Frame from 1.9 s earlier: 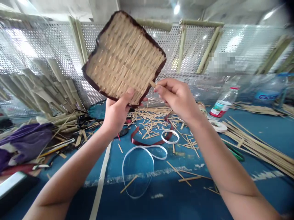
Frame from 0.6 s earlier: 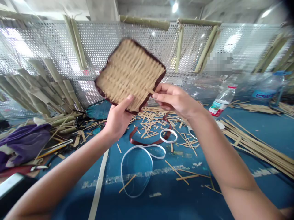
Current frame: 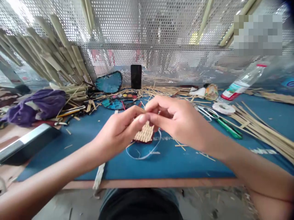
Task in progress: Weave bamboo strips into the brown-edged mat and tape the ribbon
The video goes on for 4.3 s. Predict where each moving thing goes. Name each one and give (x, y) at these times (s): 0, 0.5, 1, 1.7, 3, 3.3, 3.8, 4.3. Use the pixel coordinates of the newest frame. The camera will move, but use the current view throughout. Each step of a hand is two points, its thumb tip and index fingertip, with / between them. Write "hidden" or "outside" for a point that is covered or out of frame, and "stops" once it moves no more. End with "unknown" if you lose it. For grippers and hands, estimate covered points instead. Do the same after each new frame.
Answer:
woven bamboo mat with brown edge: (145, 130) (145, 130) (145, 130) (145, 130) (141, 126) stops
long thin bamboo strip: (146, 112) (228, 85) (163, 118) (157, 128) hidden (156, 128) (158, 128) (155, 127)
left hand: (148, 117)/(145, 127) outside unknown
right hand: (145, 115)/(148, 116) (283, 20)/(280, 47) (167, 124)/(170, 128) (162, 127)/(166, 131) (160, 127)/(166, 131) (159, 127)/(163, 131) (159, 127)/(167, 131) (159, 126)/(163, 131)

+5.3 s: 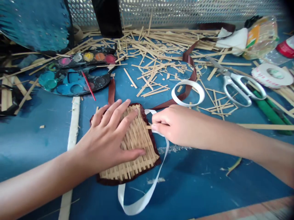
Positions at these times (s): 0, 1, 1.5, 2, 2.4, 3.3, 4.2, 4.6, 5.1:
long thin bamboo strip: (150, 127) (151, 126) (148, 126) (149, 132) (148, 128) (148, 130) (147, 132) stops
left hand: (142, 150)/(139, 112) (139, 131)/(144, 127) (138, 130)/(139, 126) (140, 131)/(136, 127) (139, 131)/(136, 128) (140, 130)/(136, 129) (138, 128)/(135, 129) (137, 129)/(135, 130) (135, 130)/(136, 130)
right hand: (156, 127)/(167, 134) (153, 128)/(161, 134) (153, 124)/(161, 133) (151, 130)/(162, 139) (152, 129)/(161, 135) (146, 134)/(161, 137) (150, 131)/(162, 138) (145, 139)/(162, 137) (149, 134)/(160, 139)

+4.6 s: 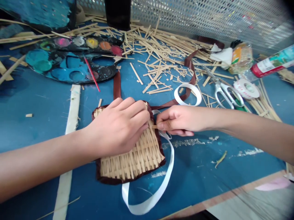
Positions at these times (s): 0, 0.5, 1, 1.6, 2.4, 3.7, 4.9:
woven bamboo mat with brown edge: (128, 142) (127, 142) (127, 141) (128, 141) (128, 145) (136, 142) (136, 141)
long thin bamboo strip: (155, 126) (153, 128) (152, 128) (153, 126) (153, 134) (158, 130) (159, 129)
left hand: (146, 123)/(142, 125) (144, 124)/(142, 125) (143, 124)/(143, 124) (142, 125)/(144, 125) (140, 120)/(143, 122) (142, 130)/(147, 130) (143, 131)/(148, 127)
right hand: (153, 134)/(168, 132) (154, 130)/(165, 135) (156, 127)/(162, 136) (154, 129)/(165, 134) (155, 130)/(160, 137) (162, 129)/(169, 135) (161, 130)/(173, 138)

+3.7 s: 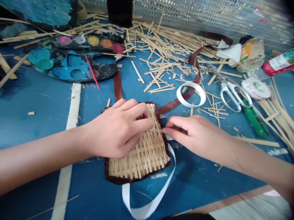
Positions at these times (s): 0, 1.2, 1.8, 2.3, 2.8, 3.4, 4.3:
left hand: (142, 130)/(147, 130) (143, 131)/(148, 127) (141, 129)/(147, 128) (141, 129)/(147, 127) (143, 129)/(151, 127) (145, 131)/(148, 127) (146, 135)/(147, 127)
right hand: (163, 129)/(170, 136) (161, 130)/(174, 138) (159, 129)/(172, 135) (157, 130)/(171, 134) (162, 130)/(171, 133) (158, 128)/(169, 134) (161, 135)/(170, 137)

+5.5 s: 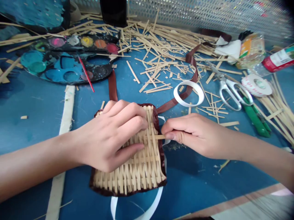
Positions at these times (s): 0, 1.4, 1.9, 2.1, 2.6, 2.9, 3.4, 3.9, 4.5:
woven bamboo mat with brown edge: (130, 150) hidden (130, 93) (130, 95) (129, 93) (129, 92) (128, 89) (130, 62) (128, 82)
long thin bamboo strip: (159, 137) (170, 103) (166, 109) (165, 111) (165, 113) (164, 111) (166, 109) (191, 105) (172, 111)
right hand: (164, 134)/(168, 142) (173, 106)/(173, 114) (167, 111)/(170, 119) (166, 112)/(170, 120) (166, 114)/(169, 121) (168, 110)/(170, 117) (169, 109)/(172, 116) (195, 101)/(188, 110) (173, 113)/(173, 122)

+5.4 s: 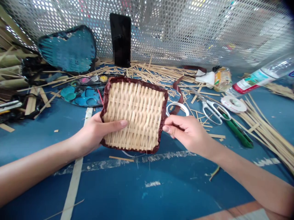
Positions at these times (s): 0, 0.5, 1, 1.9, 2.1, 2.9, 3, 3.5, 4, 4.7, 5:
woven bamboo mat with brown edge: (134, 116) (134, 113) (134, 116) (135, 121) (133, 126) (130, 148) (129, 148) (130, 149) (130, 149) (129, 149) (127, 150)
long thin bamboo strip: (163, 127) (162, 129) (162, 129) (164, 127) (160, 129) (151, 140) (151, 141) (154, 141) (156, 140) (154, 144) (153, 146)
left hand: (131, 124)/(130, 113) (129, 122)/(129, 111) (132, 123)/(130, 114) (131, 114)/(128, 99) (130, 115)/(127, 109) (143, 145)/(143, 138) (143, 145)/(143, 138) (143, 147)/(144, 138) (143, 146)/(143, 137) (142, 145)/(140, 136) (140, 145)/(149, 142)
right hand: (162, 126)/(167, 133) (162, 129)/(166, 135) (162, 128)/(166, 136) (166, 130)/(169, 135) (161, 131)/(165, 136) (153, 141)/(155, 143) (153, 140)/(157, 145) (156, 144)/(159, 147) (160, 144)/(161, 149) (157, 146)/(160, 151) (156, 148)/(160, 153)

